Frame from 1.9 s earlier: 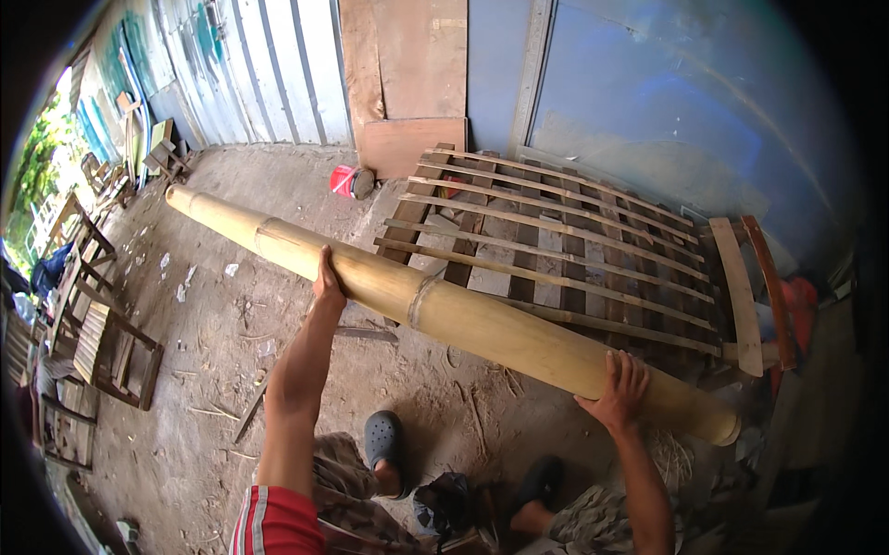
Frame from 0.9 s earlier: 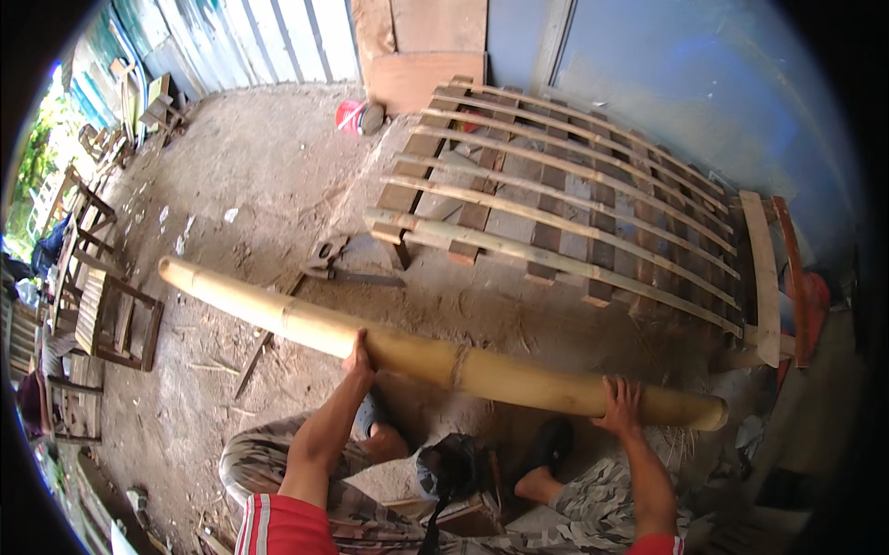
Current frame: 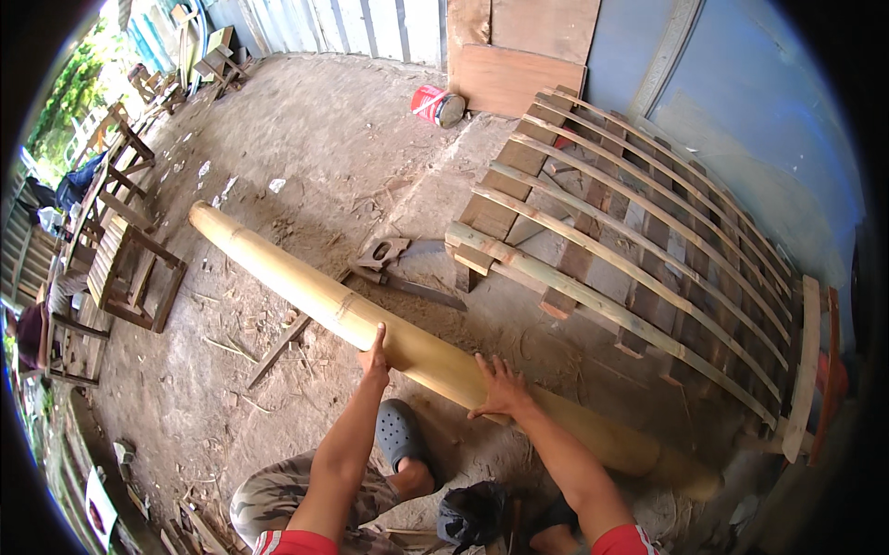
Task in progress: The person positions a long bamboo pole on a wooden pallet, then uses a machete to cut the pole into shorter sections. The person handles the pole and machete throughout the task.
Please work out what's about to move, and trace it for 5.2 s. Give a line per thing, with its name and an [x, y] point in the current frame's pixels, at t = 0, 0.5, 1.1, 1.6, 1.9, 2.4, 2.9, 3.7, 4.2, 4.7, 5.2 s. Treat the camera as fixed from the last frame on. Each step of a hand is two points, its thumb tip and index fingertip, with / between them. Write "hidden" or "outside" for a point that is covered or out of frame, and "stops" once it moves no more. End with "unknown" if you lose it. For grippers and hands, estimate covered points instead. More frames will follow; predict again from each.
long bamboo pole: [424, 358] [430, 364] [443, 188] hidden hidden hidden hidden [787, 454] [642, 431] [683, 385] [613, 388]
left hand: [383, 323]/[368, 336] [376, 327]/[377, 330] [301, 255]/[397, 144] unknown
right hand: [470, 416]/[481, 355] [489, 426]/[499, 365] [497, 415]/[627, 180] [691, 501]/[796, 348] unknown

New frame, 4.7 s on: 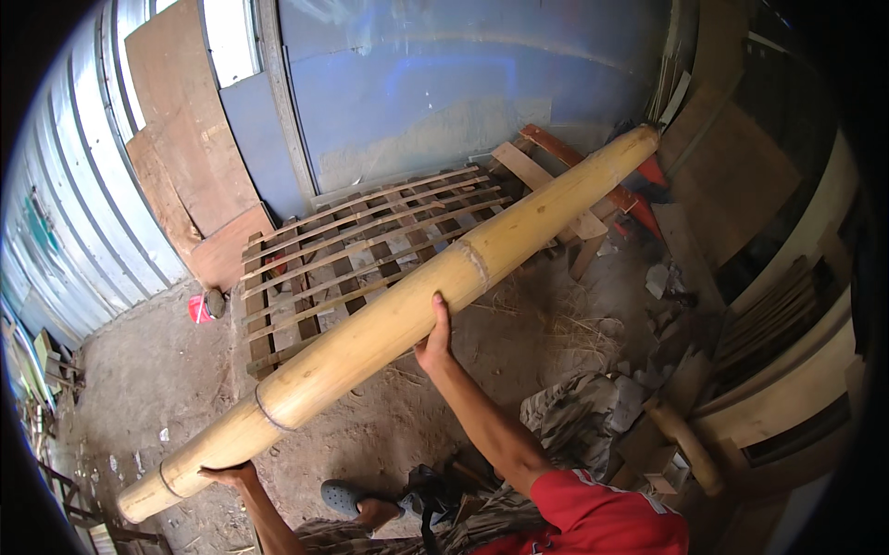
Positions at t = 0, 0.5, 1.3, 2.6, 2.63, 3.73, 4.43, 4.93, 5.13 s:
long bamboo pole: [403, 316] [392, 357] [417, 370] [397, 391] [397, 390] [298, 342] [345, 310] [353, 308] [313, 316]
left hand: [197, 475]/[203, 446] [217, 479]/[229, 458] [259, 487]/[280, 470] [306, 473]/[310, 446] [304, 472]/[308, 444] [188, 387]/[200, 383] [178, 364]/[187, 369] [276, 334]/[241, 326] [221, 343]/[212, 365]
right hand: [433, 298]/[427, 292] [412, 342]/[423, 342] [485, 306]/[493, 308] [508, 292]/[496, 292] [508, 292]/[496, 292] [401, 308]/[396, 262] [367, 321]/[362, 271] [372, 324]/[370, 275] [376, 322]/[362, 272]

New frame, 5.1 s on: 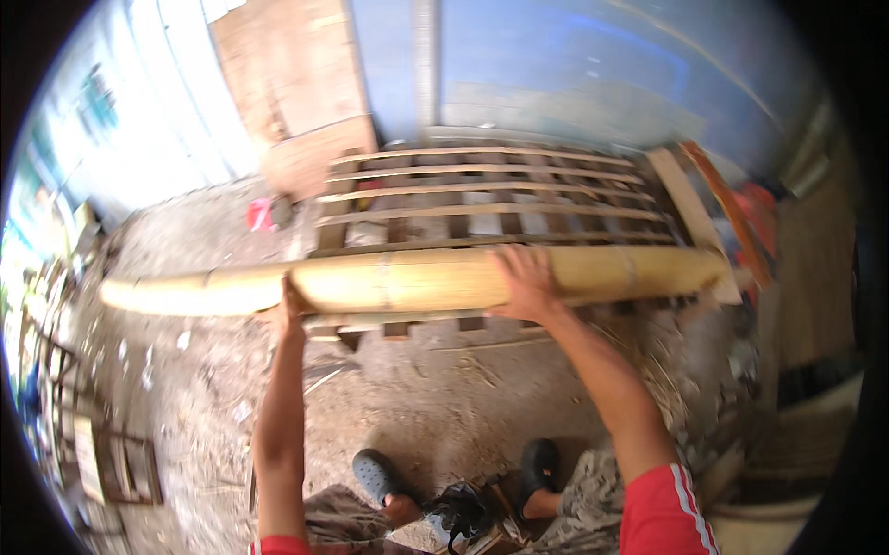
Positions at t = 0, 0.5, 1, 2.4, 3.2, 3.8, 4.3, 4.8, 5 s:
long bamboo pole: [410, 280] [390, 286] [431, 289] [439, 284] [357, 290] stops
left hand: [281, 277]/[264, 295] [266, 282]/[277, 281] [337, 276]/[302, 252] [453, 278]/[434, 252] [334, 314]/[319, 280] [309, 349]/[293, 334] [354, 430]/[342, 422] [305, 387]/[296, 379] [299, 379]/[288, 367]
right hand: [488, 316]/[492, 250] [495, 314]/[504, 251] [455, 320]/[467, 254] [529, 304]/[552, 247] [505, 311]/[518, 243] [516, 306]/[523, 242] [513, 297]/[528, 237] [522, 286]/[546, 242] [523, 286]/[550, 244]

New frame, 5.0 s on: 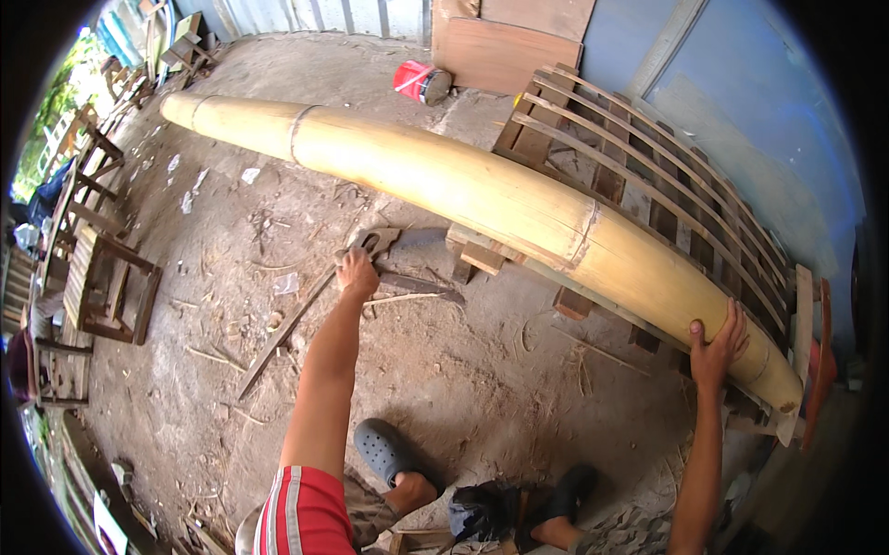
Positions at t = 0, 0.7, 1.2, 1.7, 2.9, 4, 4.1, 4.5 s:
long bamboo pole: [507, 203] [510, 204] [515, 199] [537, 210] hidden [514, 189] stops
hand saw with wooden handle: [397, 239] [411, 261] [430, 319] [440, 337] [391, 365] [380, 208] [392, 203] [395, 204]
left hand: [370, 271]/[363, 251] [397, 297]/[390, 286] [391, 321]/[382, 324] [400, 369]/[389, 365] [355, 361]/[376, 372] [371, 251]/[389, 274] [379, 253]/[394, 275] [380, 251]/[390, 273]
right hand: [693, 320]/[734, 298] [691, 320]/[733, 298] [683, 307]/[726, 288] [676, 314]/[725, 293] unknown

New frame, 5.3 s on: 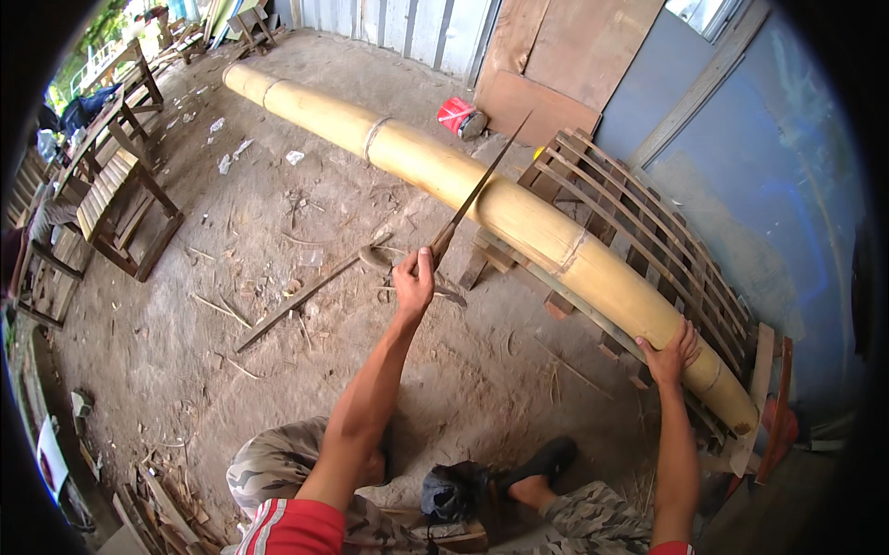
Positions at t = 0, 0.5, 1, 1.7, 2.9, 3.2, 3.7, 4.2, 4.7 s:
hand saw with wooden handle: [472, 196] [476, 191] [487, 176] [485, 179] [482, 172] [489, 173] [487, 177] [481, 183] [459, 221]
left hand: [424, 246]/[426, 262] [430, 247]/[431, 262] [438, 218]/[434, 237] [432, 222]/[428, 239] [428, 210]/[427, 229] [435, 213]/[435, 233] [441, 215]/[438, 233] [434, 231]/[434, 246] [409, 283]/[414, 298]

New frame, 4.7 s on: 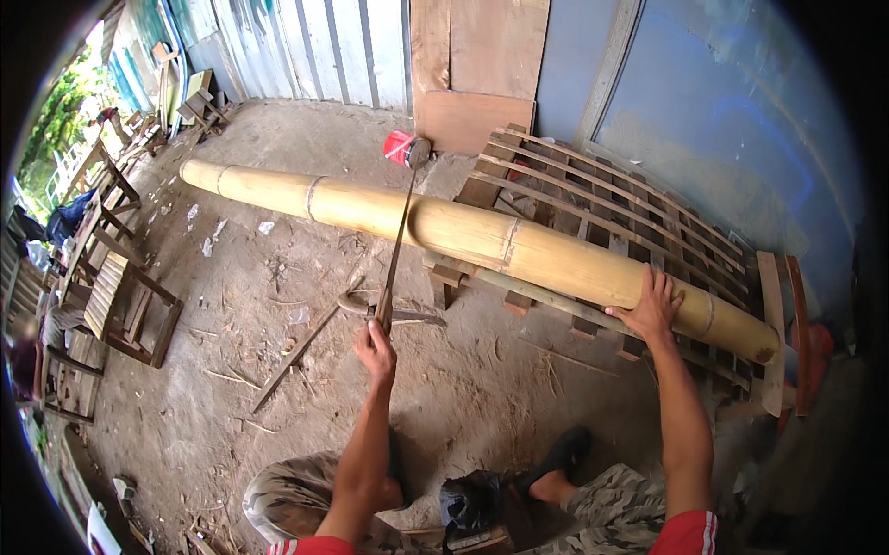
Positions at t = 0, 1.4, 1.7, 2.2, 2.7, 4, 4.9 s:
long bamboo pole: [476, 234] [470, 234] [473, 231] [468, 240] [482, 248] [490, 419] [487, 410]
hand saw with wooden handle: [396, 254] [440, 400] [451, 414] [451, 414] [451, 414] [451, 414] [455, 426]
left hand: [370, 320]/[381, 332] [465, 454]/[447, 446] [438, 365]/[435, 379] [358, 201]/[377, 206] [366, 191]/[374, 199] [423, 378]/[406, 397] [456, 432]/[435, 427]
right hand: [610, 314]/[650, 264] [616, 310]/[638, 246] [628, 311]/[641, 246] [628, 332]/[647, 276] [623, 341]/[643, 293] [620, 479]/[629, 435] [556, 465]/[576, 430]

